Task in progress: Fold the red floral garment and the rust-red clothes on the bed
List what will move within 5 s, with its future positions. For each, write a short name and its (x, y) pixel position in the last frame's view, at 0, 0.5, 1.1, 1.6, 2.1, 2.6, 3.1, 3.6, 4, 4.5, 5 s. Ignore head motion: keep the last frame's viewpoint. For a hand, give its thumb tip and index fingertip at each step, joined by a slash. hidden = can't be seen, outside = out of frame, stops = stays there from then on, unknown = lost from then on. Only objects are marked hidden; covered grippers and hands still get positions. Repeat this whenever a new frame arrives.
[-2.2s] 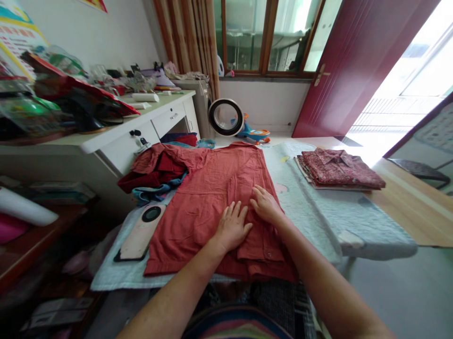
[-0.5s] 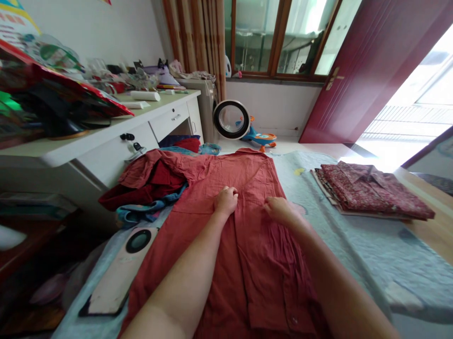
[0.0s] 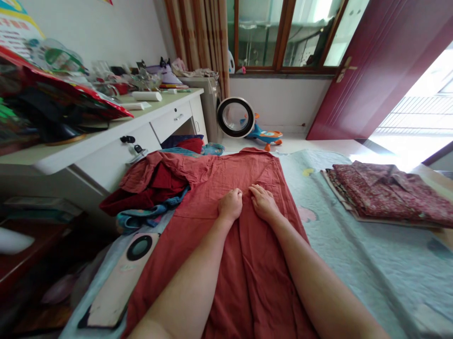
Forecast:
left hand: (240, 195)/(242, 196) (237, 194)/(243, 192) (244, 198)/(248, 194) (240, 195)/(241, 197) (235, 196)/(235, 197) (234, 197)/(234, 199) (248, 199)/(254, 190) (249, 203)/(254, 194) (265, 207)/(266, 196) (272, 217)/(263, 197) (271, 217)/(258, 195)
right hand: (253, 197)/(248, 188) (253, 197)/(248, 188) (254, 198)/(248, 193) (254, 198)/(250, 190) (256, 195)/(252, 190) (256, 195)/(252, 189) (255, 196)/(252, 188) (257, 196)/(265, 187) (274, 194)/(268, 186) (268, 196)/(273, 186) (259, 186)/(258, 178)

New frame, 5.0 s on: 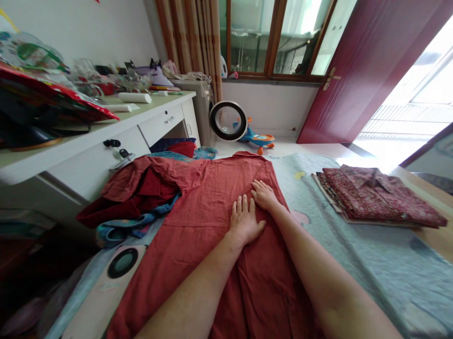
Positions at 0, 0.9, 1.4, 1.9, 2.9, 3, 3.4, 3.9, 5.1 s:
left hand: (265, 221)/(252, 199) (266, 222)/(255, 200) (264, 221)/(256, 201) (264, 220)/(255, 200) (267, 270)/(266, 243) (268, 270)/(266, 243) (275, 284)/(267, 248) (251, 274)/(250, 245) (218, 209)/(214, 186)
right hand: (253, 190)/(251, 182) (267, 185)/(264, 178) (264, 209)/(269, 196) (270, 239)/(271, 219) (275, 278)/(274, 248) (277, 290)/(276, 251) (285, 297)/(280, 257) (277, 283)/(275, 266) (242, 223)/(242, 207)

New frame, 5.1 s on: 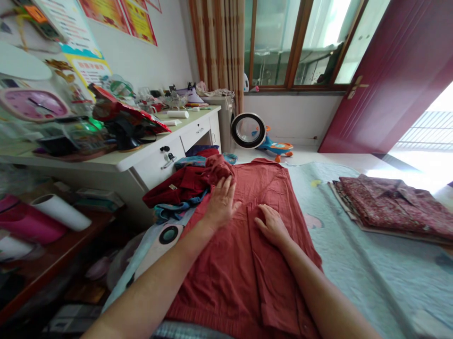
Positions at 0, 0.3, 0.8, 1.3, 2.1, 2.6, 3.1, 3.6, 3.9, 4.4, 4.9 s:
rust-red long-sleeved shirt: (244, 220) (247, 220) (245, 223) (249, 222) (269, 230) stops
left hand: (238, 202)/(236, 184) (238, 233)/(242, 224) (199, 228)/(200, 216) (197, 237)/(210, 226) (249, 241)/(259, 221) (259, 247)/(269, 237) (232, 232)/(229, 218) (236, 229)/(231, 221) (234, 229)/(234, 224) (270, 221)/(268, 210) (260, 206)/(260, 195)
right hand: (257, 218)/(258, 205) (265, 216)/(267, 198) (262, 202)/(256, 200) (276, 197)/(280, 189) (320, 188)/(321, 179) unknown

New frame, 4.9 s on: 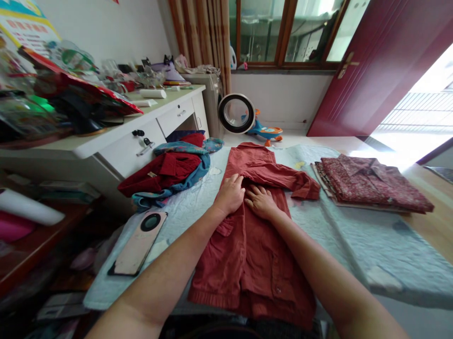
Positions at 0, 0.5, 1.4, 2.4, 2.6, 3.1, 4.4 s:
rust-red long-sleeved shirt: (255, 212) (255, 209) (258, 208) (251, 213) (253, 219) (251, 224) (251, 223)
left hand: (243, 189)/(244, 178) (242, 196)/(248, 182) (261, 204)/(259, 188) (220, 214)/(219, 205) (219, 215)/(219, 206) (218, 215)/(218, 206) (220, 260)/(227, 246)
right hand: (246, 199)/(245, 188) (248, 193)/(244, 191) (292, 172)/(287, 168) (247, 250)/(240, 242) (243, 253)/(238, 239) (244, 260)/(242, 240) (263, 225)/(257, 213)

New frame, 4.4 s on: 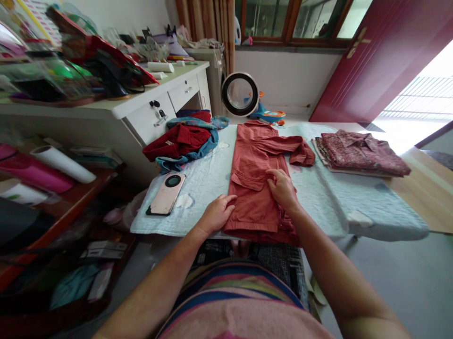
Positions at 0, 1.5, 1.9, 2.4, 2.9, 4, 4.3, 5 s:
rust-red long-sleeved shirt: (258, 179) (259, 177) (260, 177) (258, 176) (256, 175) (256, 166) stops
left hand: (234, 206)/(238, 198) (246, 220)/(248, 203) (248, 174)/(247, 165) (252, 181)/(246, 167) (253, 181)/(248, 169) (248, 140)/(245, 138) (247, 136)/(244, 134) (251, 135)/(246, 131)
right hand: (268, 182)/(263, 174) (266, 215)/(259, 210) (267, 162)/(268, 160) (267, 160)/(265, 157) (251, 165)/(250, 158) (271, 142)/(270, 142) (270, 138)/(270, 139) (275, 135)/(275, 138)

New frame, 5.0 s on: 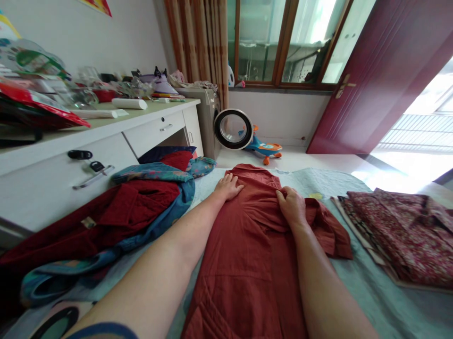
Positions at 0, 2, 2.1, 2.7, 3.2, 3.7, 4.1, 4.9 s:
rust-red long-sleeved shirt: (250, 243) hidden (255, 257) (255, 261) (253, 257) (259, 262) (255, 254) (264, 262)
left hand: (243, 185)/(237, 177) (268, 201)/(256, 188) (269, 203)/(256, 188) (266, 198)/(256, 188) (264, 199)/(255, 187) (263, 197)/(255, 187) (263, 197)/(255, 187) (272, 230)/(269, 228)

